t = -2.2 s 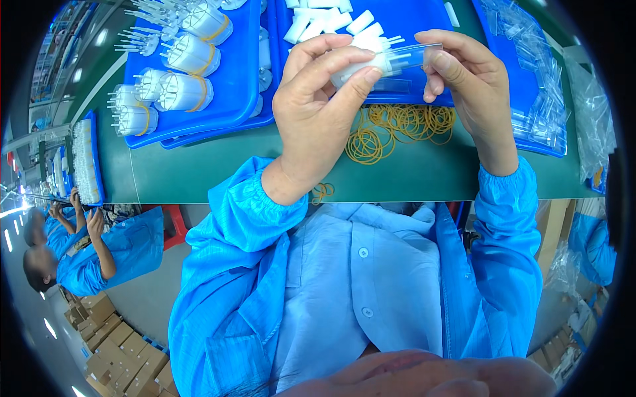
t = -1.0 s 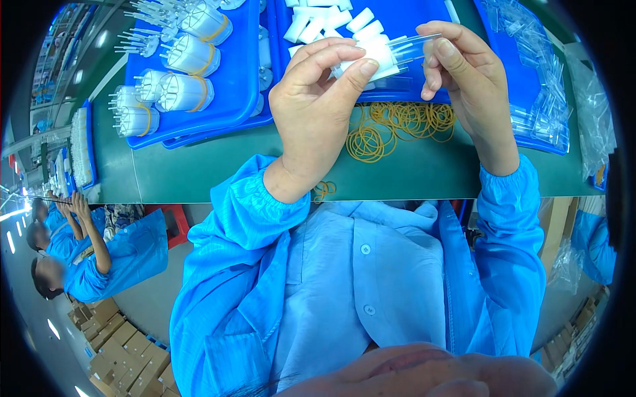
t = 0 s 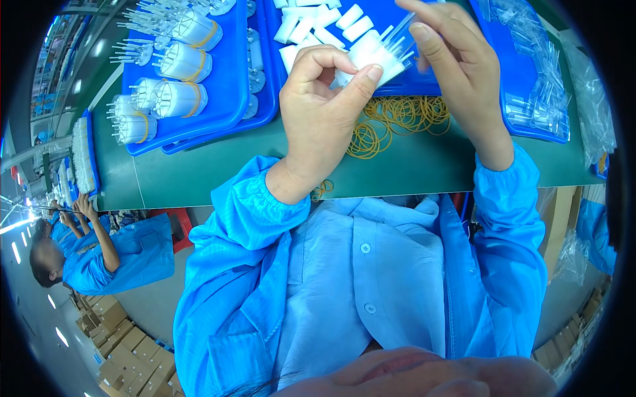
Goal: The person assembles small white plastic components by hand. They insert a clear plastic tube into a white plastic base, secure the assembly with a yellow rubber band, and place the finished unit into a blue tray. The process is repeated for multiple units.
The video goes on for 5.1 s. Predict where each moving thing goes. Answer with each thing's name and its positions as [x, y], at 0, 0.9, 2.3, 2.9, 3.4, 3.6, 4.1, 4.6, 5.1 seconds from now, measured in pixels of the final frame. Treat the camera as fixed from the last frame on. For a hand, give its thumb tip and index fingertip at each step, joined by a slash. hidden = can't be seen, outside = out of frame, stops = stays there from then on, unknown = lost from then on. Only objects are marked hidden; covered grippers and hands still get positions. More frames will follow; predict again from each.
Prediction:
white cylindrical pin assembly: [373, 60] [369, 58] [401, 110] [394, 131] [391, 135] [389, 136] [381, 132] [376, 122] [376, 120]
clear plastic insert: [397, 37] [380, 36] hidden hidden hidden hidden hidden hidden hidden
clear plastic insert: hidden hidden [495, 106] [456, 116] [450, 127] [446, 128] [436, 128] [433, 127] [434, 122]
left hand: [374, 74]/[353, 67] [326, 57]/[346, 56] [401, 134]/[385, 86] [393, 159]/[386, 115] [395, 160]/[390, 118] [397, 157]/[393, 117] [392, 151]/[389, 121] [388, 142]/[387, 115] [388, 141]/[389, 121]
right hand: [411, 32]/outside [377, 78]/[391, 5] [522, 104]/[510, 93] [490, 129]/[481, 94] [482, 139]/[473, 102] [479, 137]/[469, 102] [465, 135]/[459, 102] [459, 135]/[455, 107] [463, 130]/[455, 100]

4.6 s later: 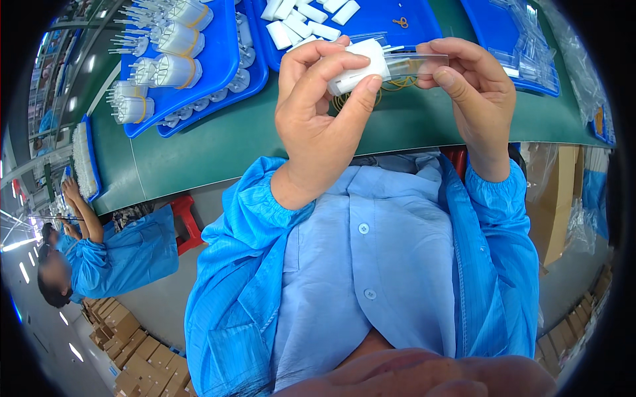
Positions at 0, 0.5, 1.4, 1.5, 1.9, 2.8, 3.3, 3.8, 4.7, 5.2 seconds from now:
white cylindrical pin assembly: [360, 66] [359, 62] [361, 67] [359, 64] [369, 67] [380, 72] [375, 73] [380, 66] stops
clear plastic insert: [415, 65] [415, 61] [403, 64] [400, 62] [409, 54] [400, 37] [382, 38] [387, 63] hidden hidden
left hand: [374, 84]/[369, 57] [374, 82]/[371, 60] [373, 73]/[364, 56] [371, 71]/[364, 55] [374, 81]/[358, 62] [380, 86]/[360, 81] [363, 69]/[359, 64] [356, 68]/[354, 60] [382, 79]/[364, 52] [386, 83]/[362, 51]
right hand: [441, 69]/[432, 44] [444, 63]/[432, 38] [440, 65]/[428, 43] [439, 66]/[427, 44] [443, 54]/[434, 36] [407, 61]/[421, 6] [379, 89]/[396, 12] [381, 90]/[405, 31] [527, 40]/[529, 42] [516, 27]/[518, 20]

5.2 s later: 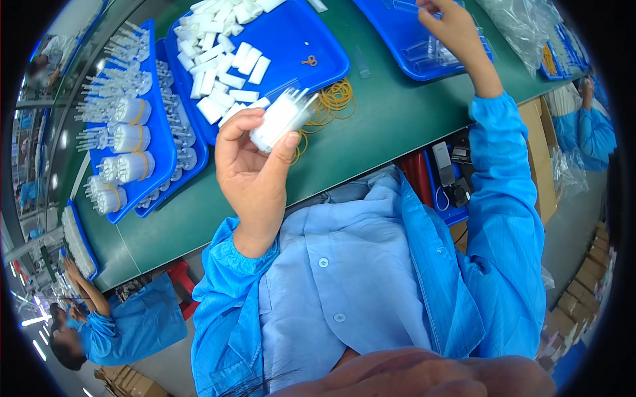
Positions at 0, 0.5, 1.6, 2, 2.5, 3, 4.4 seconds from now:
white cylindrical pin assembly: [279, 122] [274, 125] [276, 125] [276, 123] [276, 124] [274, 126] [267, 128]
clear plastic insert: [407, 8] [349, 74] [363, 61] [363, 59] [344, 72] [329, 88] [315, 111]
left hand: [293, 136]/[262, 118] [286, 144]/[262, 115] [285, 144]/[262, 118] [286, 142]/[263, 116] [289, 141]/[266, 112] [292, 143]/[252, 106] [283, 137]/[271, 126]
right hand: [422, 14]/[423, 4] [375, 58]/[349, 52] [389, 52]/[366, 39] [391, 47]/[368, 35] [367, 62]/[345, 47] [353, 75]/[331, 61] [331, 112]/[319, 86]

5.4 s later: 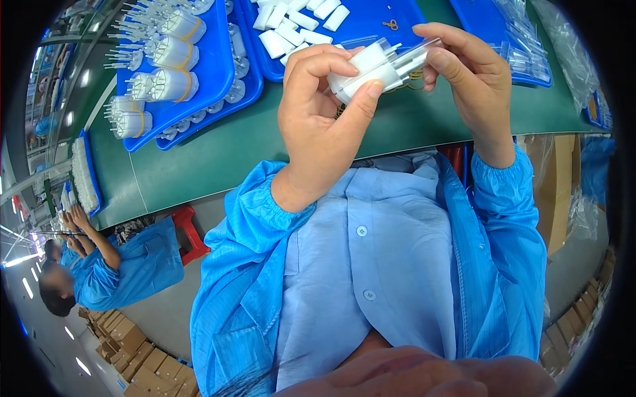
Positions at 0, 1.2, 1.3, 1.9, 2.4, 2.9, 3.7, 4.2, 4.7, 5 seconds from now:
white cylindrical pin assembly: [365, 72] [363, 76] [362, 75] [352, 81] [343, 81] [320, 97] [348, 79] [338, 54] [365, 108] [351, 103]
clear plastic insert: [412, 58] [370, 49] [369, 55] [359, 78] hidden hidden hidden hidden hidden hidden
yellow rubber band: hidden hidden hidden hidden hidden [386, 85] [367, 42] [354, 80] [409, 125] [437, 118]
left hand: [378, 88]/[354, 67] [344, 72]/[344, 65] [336, 68]/[344, 63] [329, 59]/[362, 56] [375, 93]/[370, 73] [345, 92]/[325, 73] [374, 100]/[342, 42] [349, 74]/[316, 45] [360, 89]/[384, 100] [383, 122]/[374, 84]
right hand: [432, 52]/[413, 30] [368, 98]/[368, 13] [369, 96]/[367, 16] [368, 91]/[356, 55] [370, 99]/[355, 54] [407, 93]/[399, 84] [387, 40]/[383, 44] [364, 98]/[358, 88] [484, 157]/[491, 105] [401, 124]/[502, 5]

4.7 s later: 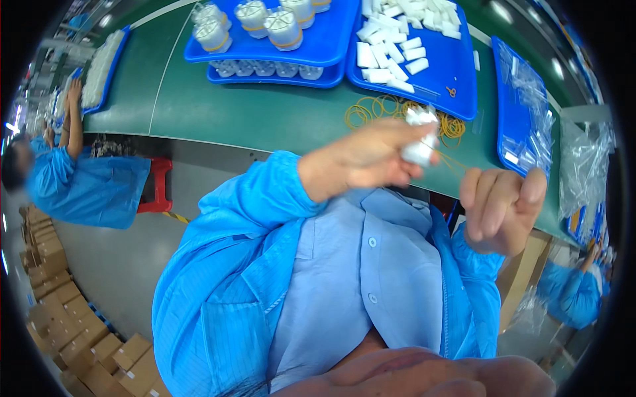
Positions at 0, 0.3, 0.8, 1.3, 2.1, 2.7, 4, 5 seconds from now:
white cylindrical pin assembly: [420, 137] [418, 128] [400, 132] [329, 11] [316, 26] stops
yellow rubber band: [450, 161] [474, 162] [381, 142] [333, 24] [317, 40] stops
round plastic base with pins: hidden hidden hidden hidden outside outside [406, 69] [410, 79]
white plastic wedge piece: hidden hidden hidden hidden [413, 51] [417, 52] [492, 87] [441, 91]
left hand: [423, 123]/[432, 139] [434, 151]/[434, 124] [390, 161]/[397, 91] [245, 78]/[221, 52] outside outside [414, 87]/[398, 47] [416, 96]/[405, 62]
right hand: [501, 192]/[517, 160] [462, 152]/[543, 115] [381, 160]/[405, 81] [331, 31]/outside [439, 53]/[435, 45] [421, 56]/[418, 47] [505, 98]/[512, 80] [463, 98]/[456, 82]

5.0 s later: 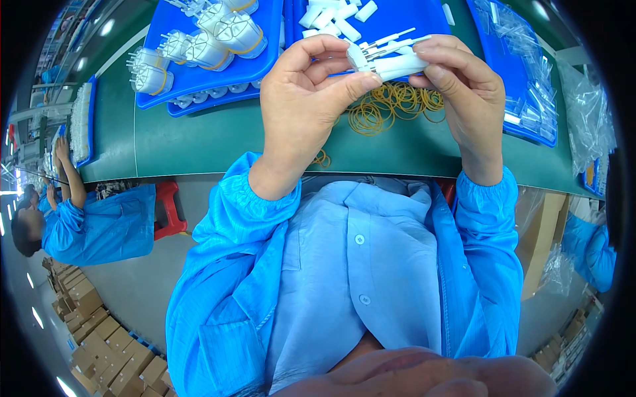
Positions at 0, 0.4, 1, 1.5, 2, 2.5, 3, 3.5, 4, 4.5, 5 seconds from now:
round plastic base with pins: [360, 62] [356, 57] [335, 50] [350, 49] [361, 50] [372, 49] [381, 54] [370, 51] [365, 47] [377, 53] [351, 54]
white plastic wedge piece: [399, 66] [388, 63] [370, 41] [383, 47] [393, 53] [406, 54] [412, 56] [402, 56] [392, 51] [409, 57] [390, 65]
white plastic wedge piece: hidden hidden [414, 48] [439, 13] [448, 31] [436, 39] [438, 41] [433, 40] [429, 40] [409, 48] [386, 55]
left hand: [372, 80]/[350, 43] [365, 72]/[341, 38] [353, 71]/[329, 26] [365, 71]/[343, 32] [371, 67]/[354, 29] [383, 67]/[368, 29] [391, 71]/[377, 35] [375, 68]/[367, 30] [369, 64]/[363, 30] [384, 71]/[377, 35] [374, 71]/[353, 37]
right hand: [433, 67]/[419, 50] [424, 63]/[413, 48] [414, 51]/[417, 44] [440, 21]/[437, 11] [468, 31]/[457, 16] [453, 39]/[450, 17] [458, 41]/[451, 18] [444, 47]/[442, 23] [456, 43]/[438, 22] [436, 55]/[429, 41] [430, 14]/[421, 1]

